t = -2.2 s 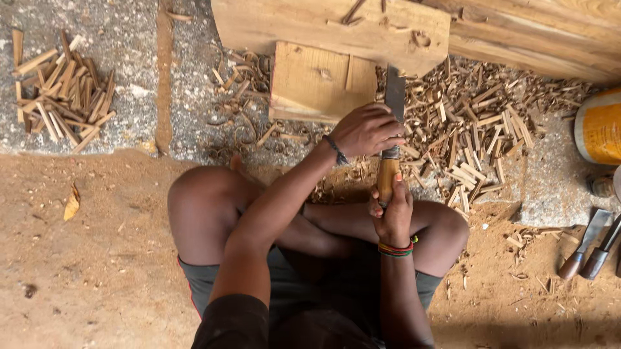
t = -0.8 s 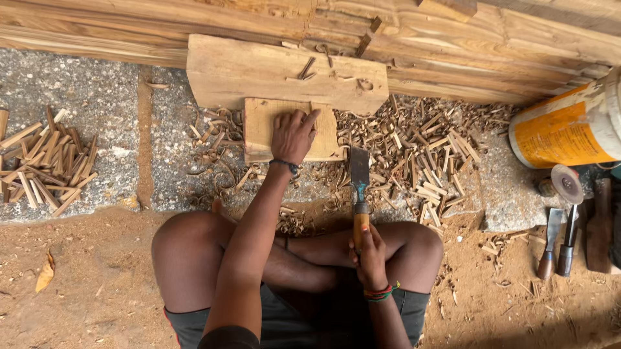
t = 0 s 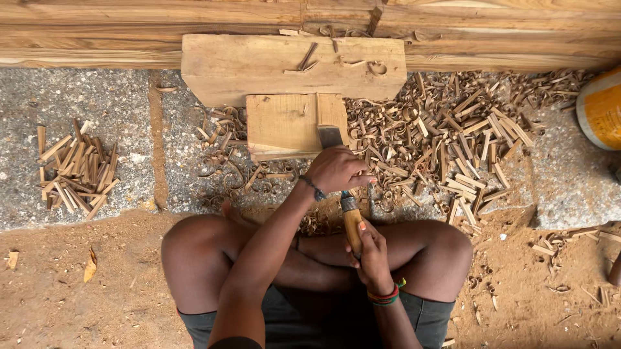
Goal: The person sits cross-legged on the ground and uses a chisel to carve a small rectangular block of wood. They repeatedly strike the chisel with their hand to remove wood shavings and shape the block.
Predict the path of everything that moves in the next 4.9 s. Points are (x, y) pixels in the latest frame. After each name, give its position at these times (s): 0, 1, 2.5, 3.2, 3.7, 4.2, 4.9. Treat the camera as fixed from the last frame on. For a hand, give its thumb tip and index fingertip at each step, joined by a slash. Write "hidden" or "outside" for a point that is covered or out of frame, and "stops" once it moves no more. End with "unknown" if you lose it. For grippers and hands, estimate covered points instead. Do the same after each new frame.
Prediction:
wide chisel with yellow wooden handle: (346, 194) (347, 193) (345, 190) (346, 181) (339, 188) (354, 168) (349, 196)
left hand: (375, 183)/(365, 173) (370, 176)/(356, 172) (368, 174)/(353, 170) (366, 158)/(350, 161) (368, 172)/(348, 169) (380, 146)/(365, 145) (378, 180)/(357, 180)
right hand: (363, 222)/(348, 222) (364, 219)/(348, 224) (364, 215)/(349, 220) (368, 205)/(355, 211) (351, 217)/(338, 221) (367, 198)/(354, 202) (363, 225)/(350, 230)

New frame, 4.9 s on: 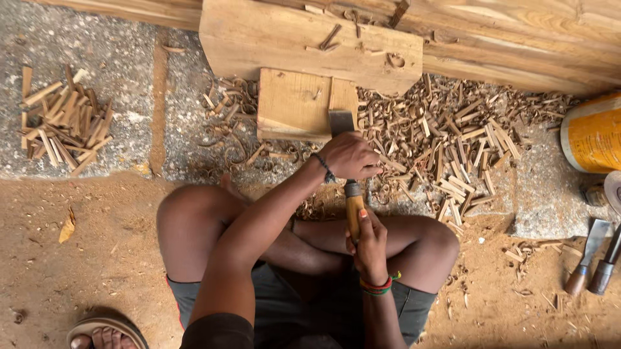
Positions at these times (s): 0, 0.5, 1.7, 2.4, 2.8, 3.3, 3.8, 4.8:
wide chisel with yellow wooden handle: (351, 180) (352, 174) (350, 166) (344, 155) (347, 139) (370, 133) (372, 177) (350, 159)
thin pale wooden peg: (331, 93) (331, 93) (331, 93) (331, 93) (331, 93) (331, 93) (327, 79) (330, 80)
left hand: (380, 168)/(358, 166) (380, 164)/(364, 163) (376, 146)/(354, 152) (373, 139)/(352, 139) (380, 125)/(364, 124) (372, 141)/(370, 136) (328, 115)/(326, 93) (371, 137)/(372, 100)
right hand: (364, 210)/(350, 214) (366, 205)/(351, 204) (362, 192)/(349, 195) (356, 180)/(343, 186) (356, 166)/(343, 173) (382, 169)/(366, 172) (381, 209)/(367, 209) (361, 189)/(349, 191)

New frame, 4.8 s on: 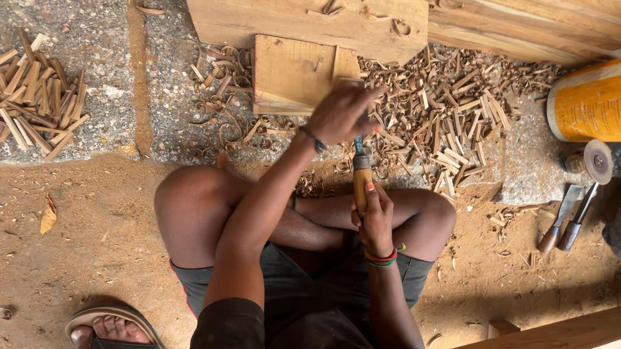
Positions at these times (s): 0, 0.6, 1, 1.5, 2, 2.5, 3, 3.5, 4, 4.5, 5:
wide chisel with yellow wooden handle: (360, 149) (348, 136) (350, 129) (365, 122) (412, 180) (398, 181) (392, 179) (394, 177) (383, 172) (388, 179) (389, 186)
thin pale wooden peg: (335, 63) (335, 63) (335, 63) (335, 63) (350, 77) (207, 24) hidden hidden hidden hidden hidden
thin brown wooden peg: hidden hidden hidden hidden hidden hidden hidden hidden hidden (462, 106) (406, 93)
left hand: (382, 126)/(385, 85) (377, 116)/(386, 91) (381, 104)/(390, 90) (368, 104)/(371, 79) (345, 87)/(333, 74) (199, 38)/(187, 43) (67, 77)/(18, 66) (289, 114)/(285, 84) (429, 106)/(431, 101) (450, 103)/(453, 108) (350, 100)/(363, 98)
right hand: (372, 182)/(357, 182) (357, 168)/(344, 170) (356, 161)/(343, 164) (378, 161)/(363, 159) (409, 213)/(395, 212) (398, 216)/(384, 211) (390, 210)/(379, 206) (378, 211)/(378, 200) (373, 206)/(376, 192) (381, 213)/(387, 199) (379, 221)/(379, 207)

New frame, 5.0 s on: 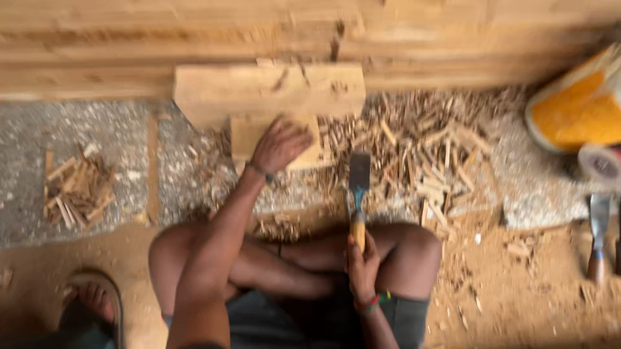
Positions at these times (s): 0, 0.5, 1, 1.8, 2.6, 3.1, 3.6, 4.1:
wide chisel with yellow wooden handle: (358, 207) (345, 202) (342, 201) (338, 187) (323, 187) (322, 188) (321, 186) (322, 178)
thin brown wooden peg: (360, 127) (296, 128) (272, 125) (274, 127) (277, 119) (278, 115) stops
left hand: (304, 141)/(314, 137) (291, 143)/(302, 140) (273, 141)/(279, 137) (281, 146)/(275, 122) (282, 137)/(280, 124) (284, 136)/(276, 110) (289, 160)/(274, 117) (286, 156)/(272, 116)
right hand: (353, 240)/(355, 229) (340, 235)/(347, 225) (339, 232)/(347, 223) (337, 220)/(336, 216) (319, 220)/(327, 207) (318, 222)/(327, 208) (314, 222)/(318, 220) (324, 209)/(335, 190)

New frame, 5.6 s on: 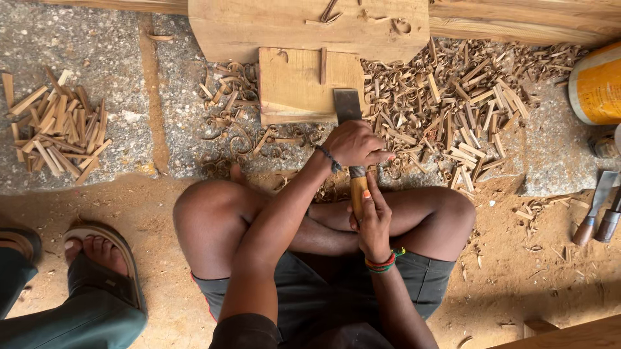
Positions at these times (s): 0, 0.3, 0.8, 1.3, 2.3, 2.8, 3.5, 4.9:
wide chisel with yellow wooden handle: (355, 158) (351, 157) (346, 153) (345, 153) (367, 125) (378, 169) (366, 164) (352, 149)
thin brown wooden peg: (323, 65) (323, 65) (323, 65) (323, 65) (323, 65) (327, 77) (330, 79) (331, 67)
left hand: (392, 157)/(368, 154) (390, 152)/(366, 151) (384, 144)/(366, 145) (382, 150)/(357, 147) (383, 120)/(373, 111) (333, 109)/(323, 79) (337, 106)/(328, 68) (388, 144)/(367, 141)
right hand: (367, 191)/(367, 172) (365, 190)/(365, 171) (360, 187)/(358, 166) (352, 190)/(355, 169) (377, 159)/(378, 142) (374, 208)/(386, 188) (363, 200)/(359, 195) (368, 180)/(364, 163)

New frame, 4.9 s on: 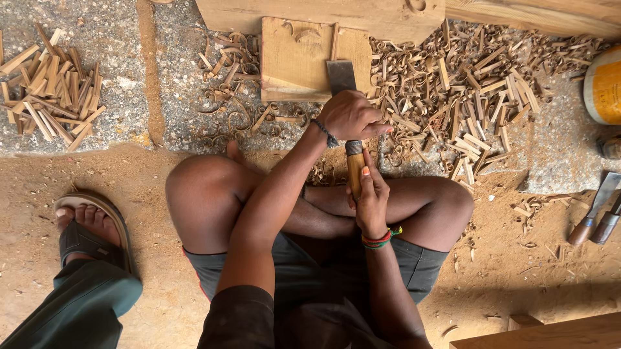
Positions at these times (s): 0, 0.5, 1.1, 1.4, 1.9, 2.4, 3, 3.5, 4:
wide chisel with yellow wooden handle: (351, 134) (348, 125) (348, 111) (351, 101) (436, 152) (369, 145) (369, 140) (372, 138) (356, 136)
left hand: (391, 130)/(368, 126) (387, 117)/(359, 120) (386, 109)/(360, 106) (393, 98)/(371, 91) (336, 87)/(333, 66) (331, 72)/(330, 54) (330, 66)/(331, 35) (379, 99)/(374, 55) (392, 131)/(367, 131)
right hand: (366, 168)/(364, 150) (359, 162)/(359, 143) (355, 146)/(358, 128) (355, 137)/(360, 119) (420, 188)/(431, 169) (361, 185)/(379, 164) (372, 183)/(366, 169) (362, 182)/(363, 176) (368, 169)/(355, 174)

